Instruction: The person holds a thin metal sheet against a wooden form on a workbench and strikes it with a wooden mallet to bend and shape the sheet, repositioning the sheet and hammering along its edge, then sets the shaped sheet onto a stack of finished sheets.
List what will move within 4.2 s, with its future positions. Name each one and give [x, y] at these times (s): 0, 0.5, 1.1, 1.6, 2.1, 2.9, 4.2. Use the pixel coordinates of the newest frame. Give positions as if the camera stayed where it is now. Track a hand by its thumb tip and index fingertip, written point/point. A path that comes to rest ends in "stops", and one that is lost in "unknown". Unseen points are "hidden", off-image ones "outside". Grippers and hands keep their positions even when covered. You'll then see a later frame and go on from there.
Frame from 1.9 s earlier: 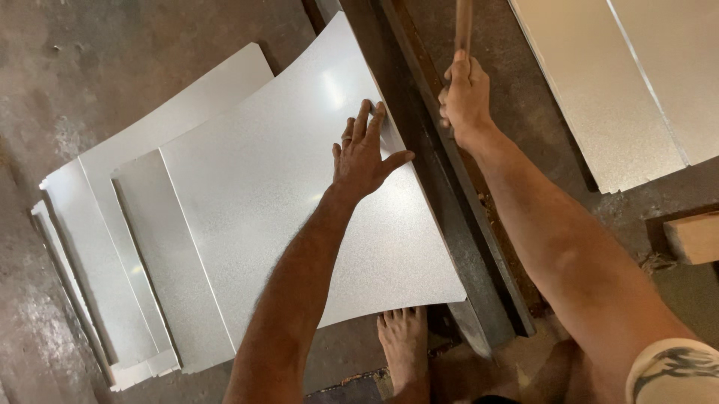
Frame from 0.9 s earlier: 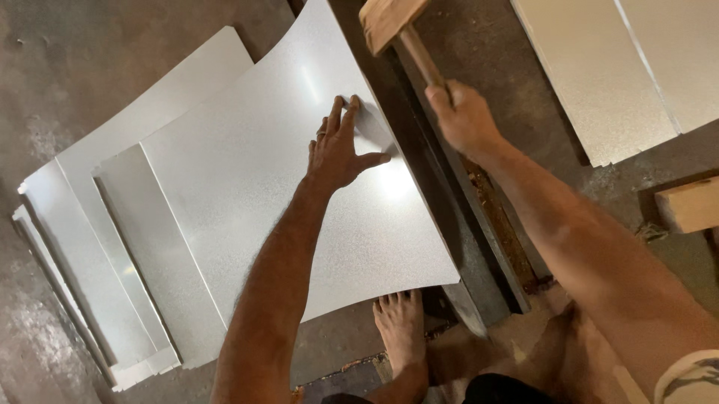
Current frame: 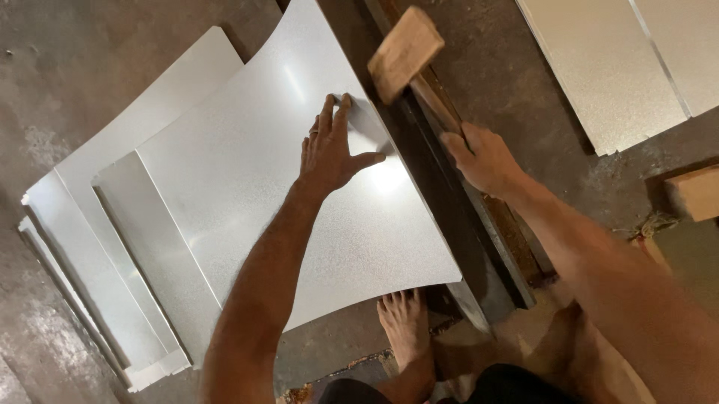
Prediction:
worn wooden mallet: [411, 65] [553, 61] [499, 56] [486, 113] [520, 107] [459, 149] [508, 186]
creased metal sheet: [275, 191] [293, 174] [287, 180] [297, 182] [295, 184] [301, 203] [308, 214]
left hand: [384, 164]/[344, 96] [357, 101]/[353, 49] [354, 103]/[348, 51] [370, 130]/[366, 83] [367, 127]/[363, 80] [384, 170]/[380, 119] [403, 209]/[399, 163]
right hand: [442, 139]/[453, 157] [525, 155]/[514, 169] [481, 118]/[479, 140] [486, 186]/[492, 200] [504, 138]/[496, 167] [504, 209]/[498, 227] [531, 261]/[532, 278]

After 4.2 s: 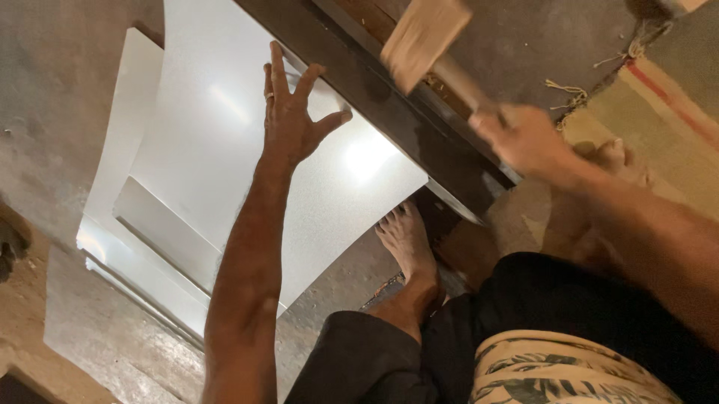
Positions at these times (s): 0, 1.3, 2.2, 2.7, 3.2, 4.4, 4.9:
worn wooden mallet: [433, 50] [474, 142] [601, 92] stops
smooth wooden mallet: outside outside outside outside outside [485, 95] [481, 60]
creased metal sheet: [258, 157] [259, 157] [258, 158] [274, 123] outside hidden hidden
left hand: [348, 121]/[325, 76] [370, 148]/[347, 102] [234, 282]/[217, 307] [202, 238]/[208, 237] [323, 25]/outside unknown
right hand: [481, 120]/[489, 137] [524, 200]/[546, 210] [400, 125]/[408, 109] [432, 31]/[441, 22] outside [486, 160]/[505, 149] [484, 137]/[513, 134]

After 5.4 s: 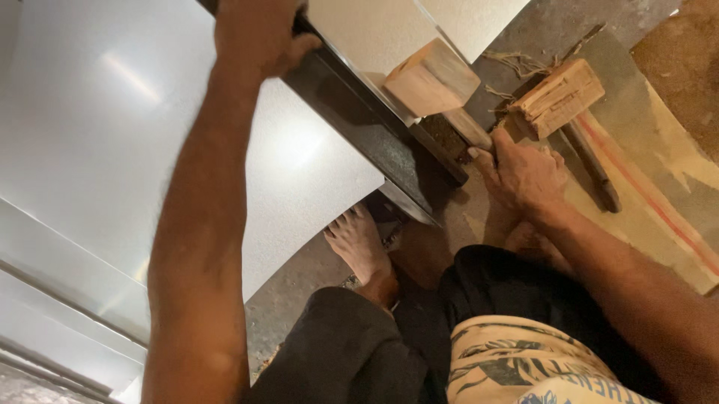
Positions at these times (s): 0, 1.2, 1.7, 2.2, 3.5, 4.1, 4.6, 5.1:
smooth wooden mallet: [436, 85] outside outside outside outside outside [671, 17] [671, 17]
creased metal sheet: [433, 20] outside outside outside outside outside outside outside
left hand: [326, 45]/[299, 4] [403, 154]/[381, 99] [384, 120]/[352, 81] [342, 39]/outside [367, 86]/[337, 42] [383, 208]/[378, 174] [324, 45]/[300, 39] outside
right hand: [481, 151]/[499, 146] [362, 28]/[382, 27] outside outside outside [636, 73]/[649, 101] [463, 79]/[455, 87] [491, 21]/[484, 4]

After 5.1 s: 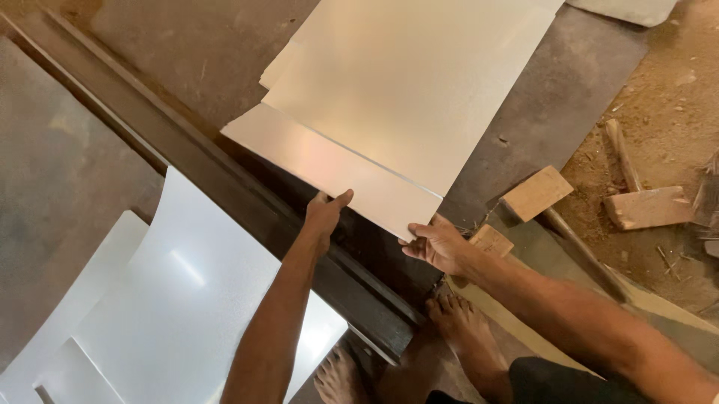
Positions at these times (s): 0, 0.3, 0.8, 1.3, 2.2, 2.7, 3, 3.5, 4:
worn wooden mallet: [490, 244] [490, 244] [490, 244] [490, 244] [490, 244] [490, 244] [490, 244] [490, 244] [531, 299]
creased metal sheet: [393, 90] [408, 60] [424, 88] [412, 121] [412, 121] hidden hidden hidden hidden
creased metal sheet: [174, 314] [174, 314] [200, 340] [209, 324] [191, 207] [377, 171] [402, 167] [358, 171] [346, 191]
left hand: [350, 190]/[332, 193] [336, 200]/[320, 167] outside outside [205, 343]/[186, 329] [376, 304]/[368, 309] [351, 314]/[336, 311] [297, 242]/[294, 224] [285, 232]/[282, 216]
right hand: [405, 221]/[404, 210] [405, 149]/[410, 135] [425, 175]/[433, 195] [352, 329]/[332, 319] [422, 250]/[421, 254] [408, 228]/[403, 239] [449, 209]/[448, 222] [464, 192]/[479, 194] [557, 351]/[569, 349]

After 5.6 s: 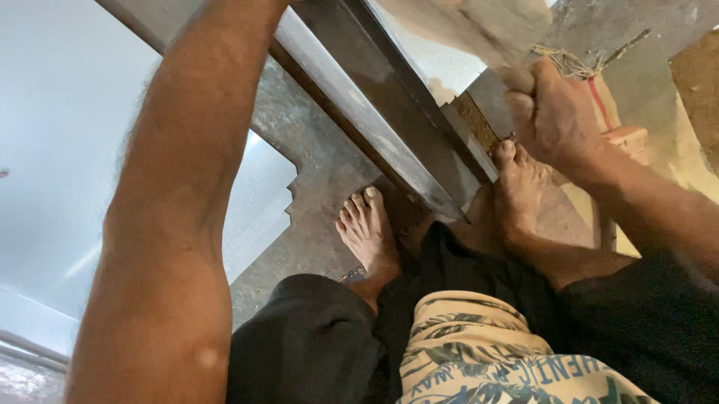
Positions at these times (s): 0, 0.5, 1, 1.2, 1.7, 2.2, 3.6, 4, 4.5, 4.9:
smooth wooden mallet: [477, 28] [490, 20] [469, 62] [527, 4] outside outside outside outside outside outside
creased metal sheet: hidden hidden [430, 5] [434, 4] outside outside outside outside outside outside
right hand: [511, 80]/[531, 89] [521, 109]/[527, 113] [519, 137]/[532, 137] [550, 105]/[557, 110] [460, 30]/[478, 26] outside outside outside outside [457, 41]/[478, 39]

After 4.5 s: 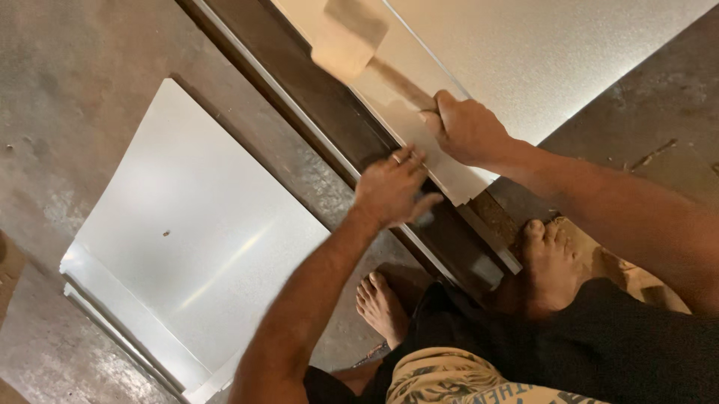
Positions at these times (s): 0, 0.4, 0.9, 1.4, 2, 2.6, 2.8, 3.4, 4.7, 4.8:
smooth wooden mallet: [357, 47] [396, 91] [682, 40] outside outside outside outside outside outside hidden
creased metal sheet: [517, 50] [511, 70] outside outside outside [538, 48] stops
metal sheet with a rust spot: [189, 245] [189, 245] [189, 245] [189, 245] [189, 245] [180, 268] [177, 274] [185, 252] [259, 179] [262, 152]
creased metal sheet: hidden hidden hidden hidden hidden hidden hidden hidden [398, 200] [427, 174]
left hand: [439, 196]/[422, 163] [454, 220]/[437, 191] [449, 203]/[439, 173] [407, 133]/[374, 119] [463, 76]/[477, 36] [317, 286]/[314, 276] [291, 285]/[286, 277] [262, 329]/[276, 319] [250, 284]/[240, 292] [252, 278]/[239, 285]
right hand: [425, 116]/[441, 116] [465, 161]/[488, 157] [641, 141]/[636, 161] [511, 148]/[505, 148] [580, 67]/[580, 57] [489, 217]/[498, 206] [405, 229]/[407, 224] [296, 246]/[301, 238] [398, 144]/[399, 126] [450, 104]/[455, 79]

